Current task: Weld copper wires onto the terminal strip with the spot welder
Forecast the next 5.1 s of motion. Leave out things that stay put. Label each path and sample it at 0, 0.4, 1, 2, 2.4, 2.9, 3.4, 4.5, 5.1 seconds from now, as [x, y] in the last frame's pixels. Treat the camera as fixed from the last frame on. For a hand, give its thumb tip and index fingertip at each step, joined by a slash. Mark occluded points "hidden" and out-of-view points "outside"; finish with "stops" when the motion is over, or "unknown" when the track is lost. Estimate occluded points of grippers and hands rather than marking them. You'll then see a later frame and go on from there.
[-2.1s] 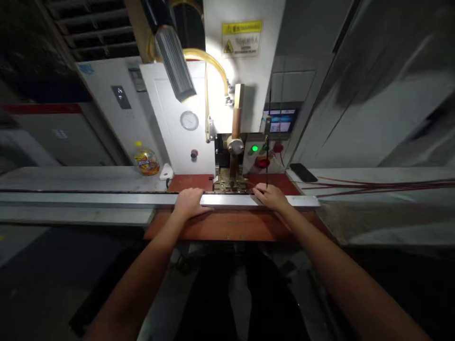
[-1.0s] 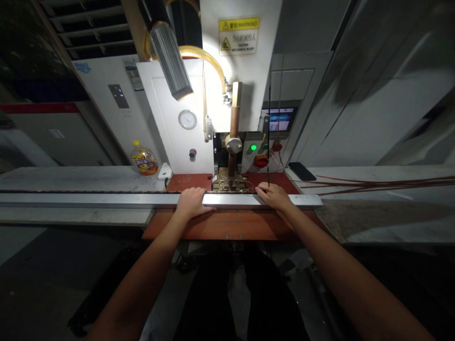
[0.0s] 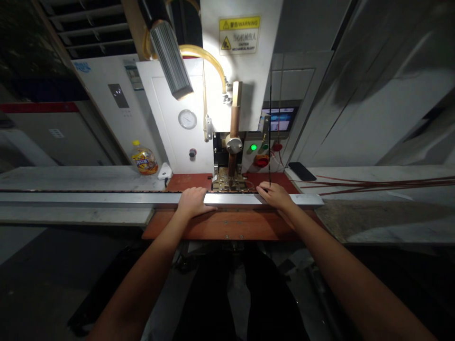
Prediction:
thin dark copper wire: [270, 162] [270, 161] [270, 161] [281, 157] [275, 157] [270, 159] stops
left hand: [216, 209]/[206, 196] [217, 209]/[206, 196] [217, 208]/[205, 196] [218, 207]/[206, 195] [218, 207]/[206, 195] [218, 207]/[206, 195] [218, 210]/[209, 192] [208, 207]/[199, 191] [208, 208]/[202, 186]
right hand: [257, 188]/[258, 194] [257, 186]/[257, 193] [257, 186]/[257, 192] [256, 182]/[259, 190] [247, 183]/[250, 191] [244, 184]/[244, 191] [244, 185]/[242, 189] stops

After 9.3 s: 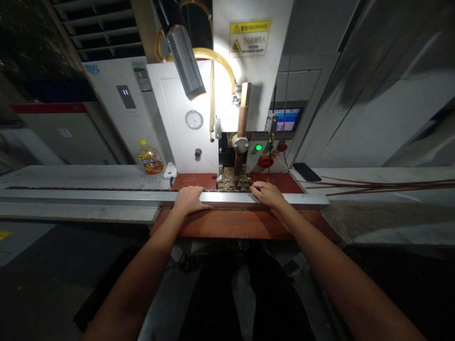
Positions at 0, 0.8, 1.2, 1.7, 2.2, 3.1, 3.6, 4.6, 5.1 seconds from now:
long aluminium bar with terminal strip: [173, 197] [175, 197] [176, 197] [177, 198] [178, 197] [180, 198] stops
right hand: [252, 187]/[250, 193] [253, 188]/[253, 194] [254, 188]/[255, 194] [255, 187]/[256, 194] [256, 187]/[256, 194] [259, 187]/[259, 195] [261, 187]/[261, 194] stops

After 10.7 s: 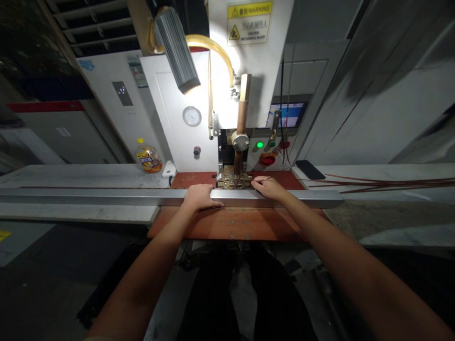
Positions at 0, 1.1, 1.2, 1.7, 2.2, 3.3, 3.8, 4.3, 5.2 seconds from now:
left hand: [224, 206]/[212, 193] [224, 206]/[212, 193] [224, 206]/[213, 192] [224, 208]/[215, 191] [213, 203]/[206, 182] [213, 205]/[201, 192] stops

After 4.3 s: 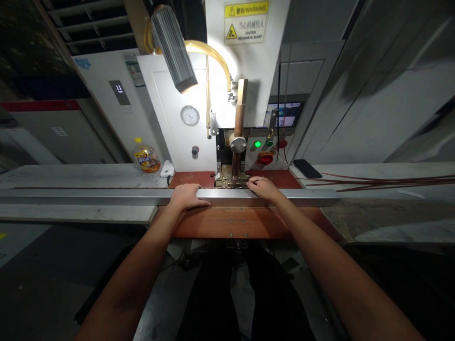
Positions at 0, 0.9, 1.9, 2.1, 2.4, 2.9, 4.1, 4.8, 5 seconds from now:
thin dark copper wire: [279, 154] [276, 154] [269, 157] [269, 158] [269, 157] [271, 158] [274, 158] stops
right hand: [247, 183]/[247, 189] [247, 183]/[249, 190] [251, 186]/[253, 194] [252, 186]/[253, 194] [252, 186]/[254, 194] [253, 186]/[255, 194] [255, 185]/[257, 194] stops

